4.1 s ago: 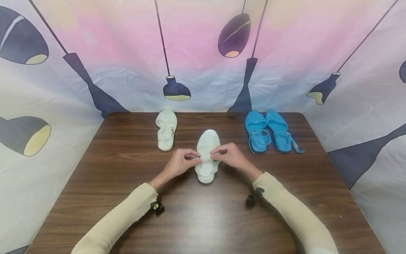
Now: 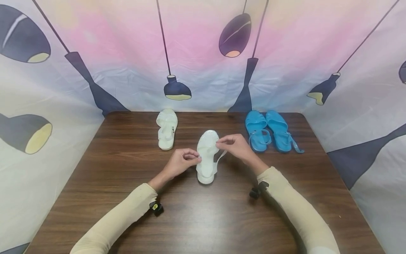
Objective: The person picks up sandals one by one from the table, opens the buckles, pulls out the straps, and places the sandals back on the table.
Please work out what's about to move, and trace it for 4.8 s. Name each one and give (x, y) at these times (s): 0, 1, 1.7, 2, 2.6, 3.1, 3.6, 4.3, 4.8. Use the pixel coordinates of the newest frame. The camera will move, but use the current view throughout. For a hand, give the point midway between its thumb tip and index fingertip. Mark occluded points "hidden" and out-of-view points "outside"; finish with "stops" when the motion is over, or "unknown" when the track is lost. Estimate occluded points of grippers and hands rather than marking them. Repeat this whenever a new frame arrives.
white sandal: (207, 157) (207, 157) (207, 156) (207, 156) (207, 156) (208, 156) (205, 153) (197, 141) (192, 132)
left hand: (195, 158) (195, 158) (192, 160) (195, 161) (196, 162) (196, 161) (194, 158) (186, 145) (181, 134)
right hand: (211, 144) (202, 142) (215, 152) (213, 159) (209, 164) (208, 163) (207, 158) (198, 145) (193, 134)

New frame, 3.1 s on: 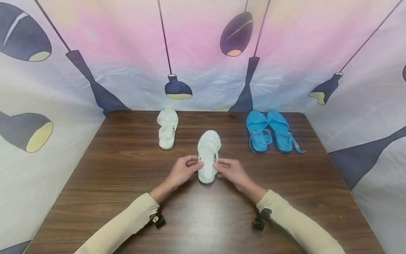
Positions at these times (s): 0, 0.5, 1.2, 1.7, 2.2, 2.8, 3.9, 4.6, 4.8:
white sandal: (208, 156) (206, 153) (198, 141) (192, 131) (191, 127) stops
left hand: (196, 161) (194, 158) (186, 144) (182, 133) (180, 127) (181, 126) (179, 133) (179, 141) (182, 140)
right hand: (208, 163) (207, 158) (199, 144) (193, 133) (191, 127) (190, 126) (189, 130) (200, 126) (206, 124)

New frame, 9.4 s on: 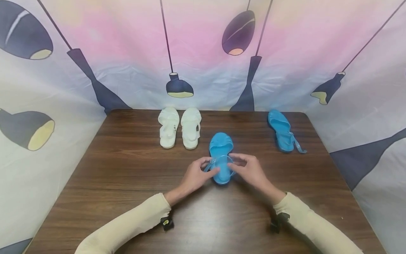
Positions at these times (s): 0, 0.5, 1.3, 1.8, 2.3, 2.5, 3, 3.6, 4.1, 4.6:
left hand: (212, 163) (210, 169) (203, 171) stops
right hand: (223, 160) (222, 166) (207, 166) stops

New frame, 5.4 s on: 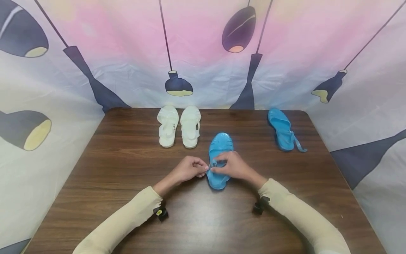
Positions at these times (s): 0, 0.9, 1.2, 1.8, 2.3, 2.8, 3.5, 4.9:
left hand: (202, 169) (203, 171) (203, 171) (202, 164) (204, 157) (193, 160) (202, 164) (208, 166)
right hand: (206, 167) (206, 168) (206, 169) (206, 165) (206, 167) (206, 166) (211, 160) (215, 164)

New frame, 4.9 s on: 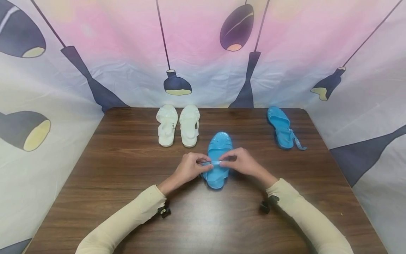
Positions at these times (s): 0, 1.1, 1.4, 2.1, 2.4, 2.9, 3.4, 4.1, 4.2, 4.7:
right hand: (214, 163) (215, 164) (220, 163) (207, 163) (208, 166) (210, 164) (219, 161) (216, 149) (213, 149) (209, 147)

